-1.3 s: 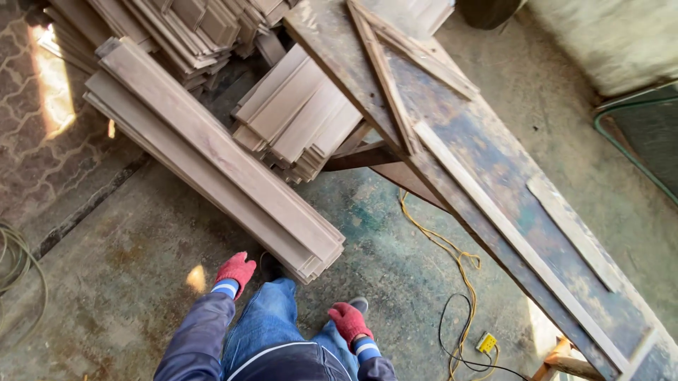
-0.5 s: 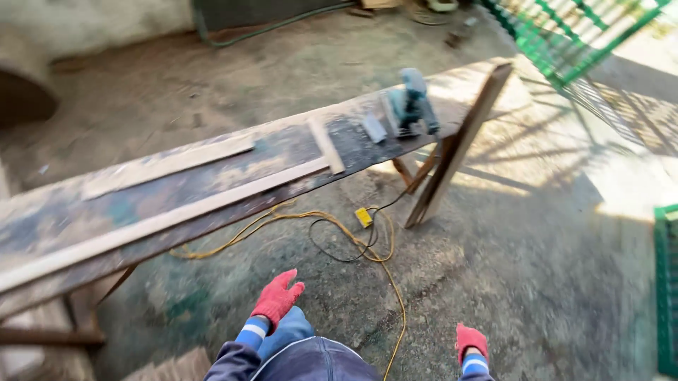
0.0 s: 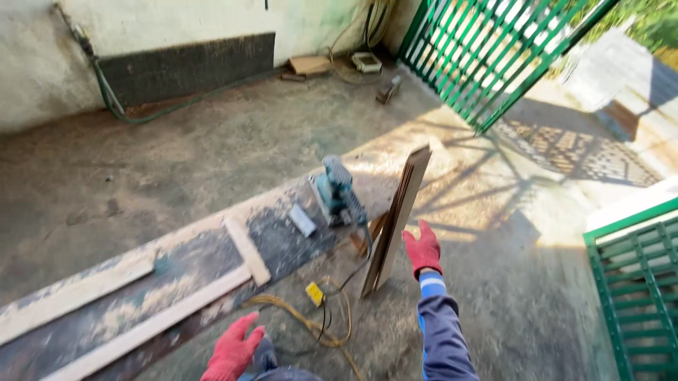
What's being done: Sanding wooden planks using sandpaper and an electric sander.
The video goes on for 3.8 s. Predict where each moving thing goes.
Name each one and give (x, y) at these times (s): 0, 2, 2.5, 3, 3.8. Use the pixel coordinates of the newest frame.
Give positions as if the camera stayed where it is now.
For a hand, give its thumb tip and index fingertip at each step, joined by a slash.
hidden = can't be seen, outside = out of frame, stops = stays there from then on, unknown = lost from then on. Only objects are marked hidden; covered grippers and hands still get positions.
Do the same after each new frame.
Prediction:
long pale grooved wooden plank: (400, 220) outside (90, 337) (19, 371) outside
left hand: (260, 334)/(255, 317) outside (29, 378)/(63, 374) outside (80, 349)/(12, 361)

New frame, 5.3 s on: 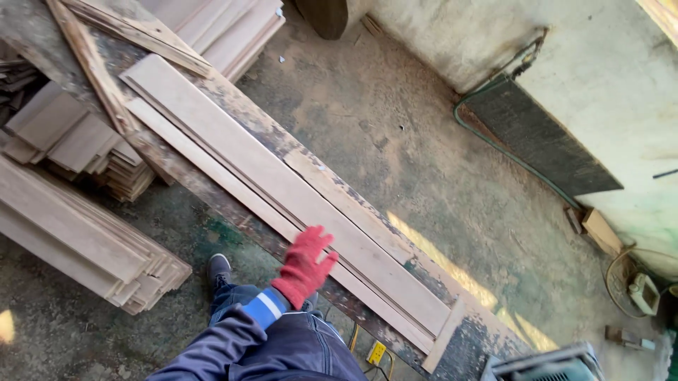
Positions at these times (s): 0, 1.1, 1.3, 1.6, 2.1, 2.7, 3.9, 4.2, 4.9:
teal and grey electric sander: (551, 368) (268, 162) (271, 155) (257, 148) (198, 100) (128, 50) (160, 53) (190, 81) (260, 146)
left hand: (336, 258)/(332, 237) (286, 174)/(297, 185) (289, 166)/(300, 177) (276, 153)/(292, 167) (206, 93)/(226, 109) (149, 42)/(166, 61) (173, 39)/(189, 72) (205, 68)/(220, 99) (270, 152)/(280, 176)
right hand: (544, 339)/(535, 332) (284, 191)/(289, 182) (288, 186)/(293, 176) (277, 177)/(279, 166) (218, 124)/(221, 111) (133, 52)/(145, 60) (165, 60)/(183, 68) (194, 86)/(215, 98) (265, 180)/(275, 175)

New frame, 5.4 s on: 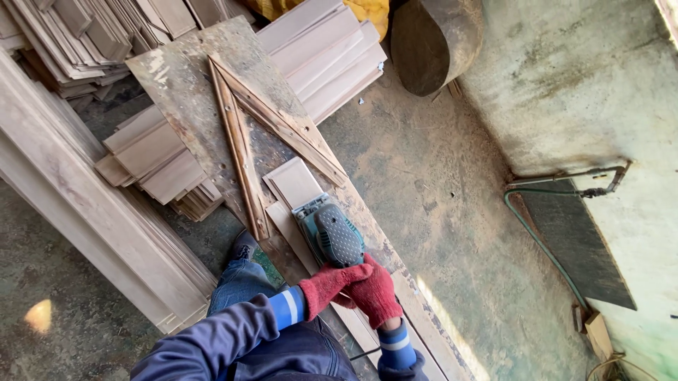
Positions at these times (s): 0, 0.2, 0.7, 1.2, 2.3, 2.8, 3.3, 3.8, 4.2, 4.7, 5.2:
teal and grey electric sander: (332, 233) (309, 205) (302, 157) (296, 165) (398, 296) (353, 248) (300, 190) (350, 244) (370, 257) (302, 186) (318, 201)
left hand: (367, 272)/(368, 275) (345, 235)/(343, 240) (333, 186)/(335, 195) (336, 191)/(334, 198) (427, 347)/(423, 344) (389, 289)/(385, 281) (340, 211)/(333, 212) (382, 286)/(382, 279) (397, 299)/(395, 303) (344, 207)/(335, 214) (357, 222)/(345, 228)
right hand: (345, 275)/(350, 259) (325, 241)/(332, 236) (308, 194)/(322, 185) (312, 194)/(315, 191) (394, 344)/(403, 328) (368, 291)/(371, 277) (320, 219)/(322, 216) (356, 287)/(367, 275) (368, 305)/(378, 290) (318, 221)/(327, 221) (335, 226)/(340, 236)

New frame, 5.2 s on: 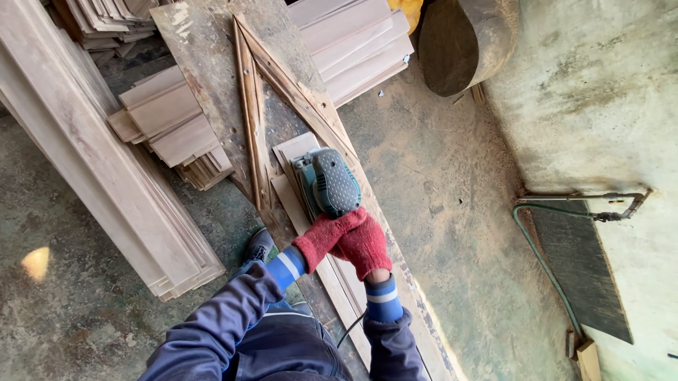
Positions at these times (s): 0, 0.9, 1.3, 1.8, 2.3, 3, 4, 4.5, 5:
teal and grey electric sander: (329, 183) outside outside (397, 301) (367, 216) (393, 301) outside (422, 373) (410, 356)
left hand: (366, 211)/(352, 217) outside outside (430, 344)/(418, 332) (406, 242)/(387, 238) (421, 333)/(403, 327) outside outside outside/(422, 380)
right hand: (344, 211)/(347, 223) outside outside (399, 342)/(410, 334) (386, 246)/(375, 250) (391, 342)/(397, 334) outside outside outside

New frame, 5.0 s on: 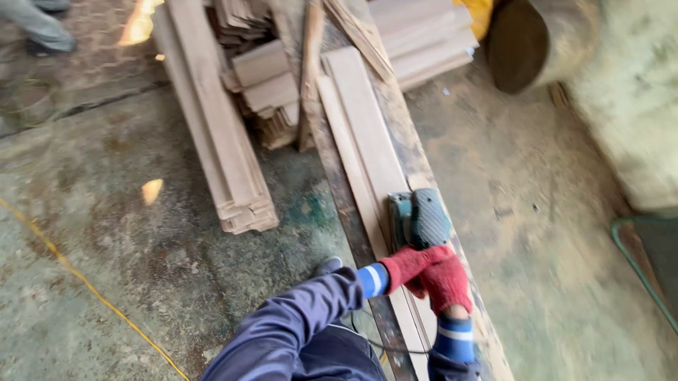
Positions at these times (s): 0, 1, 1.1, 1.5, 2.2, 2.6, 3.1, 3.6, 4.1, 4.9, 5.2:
teal and grey electric sander: (421, 220) outside outside (471, 342) outside outside (465, 340) outside outside (474, 357) (462, 302)
left hand: (452, 254)/(438, 266) outside outside outside outside outside outside outside outside outside (516, 359)/(468, 344)
right hand: (424, 253)/(426, 269) outside outside outside outside outside outside outside outside outside (469, 352)/(468, 354)

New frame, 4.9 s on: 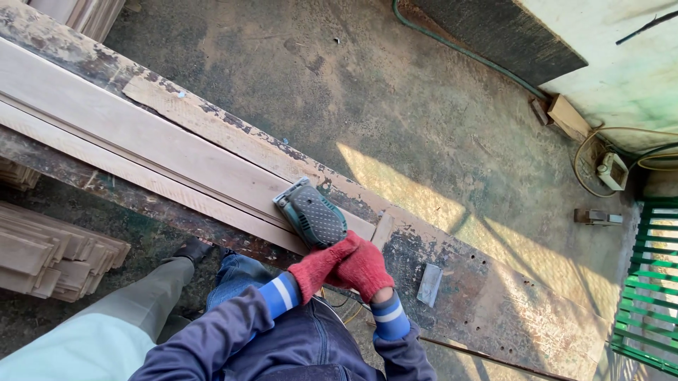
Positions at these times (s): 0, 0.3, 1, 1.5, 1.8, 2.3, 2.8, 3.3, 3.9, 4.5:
teal and grey electric sander: (312, 215) (257, 185) (345, 221) (305, 212) (285, 207) (369, 229) (314, 218) (304, 215) (379, 239) (283, 208)
left hand: (355, 233)/(350, 243) (321, 192)/(305, 209) (380, 254)/(372, 279) (345, 243)/(348, 259) (342, 220)/(318, 233) (407, 271)/(389, 278) (355, 249)/(354, 266) (342, 246)/(342, 250) (317, 225)/(316, 226) (152, 139)/(107, 120)
right hand: (335, 249)/(341, 247) (282, 220)/(294, 219) (354, 263)/(361, 254) (321, 253)/(334, 244) (310, 243)/(321, 241) (361, 262)/(365, 264) (334, 258)/(339, 244) (326, 256)/(334, 242) (367, 274)/(385, 277) (291, 244)/(309, 235)

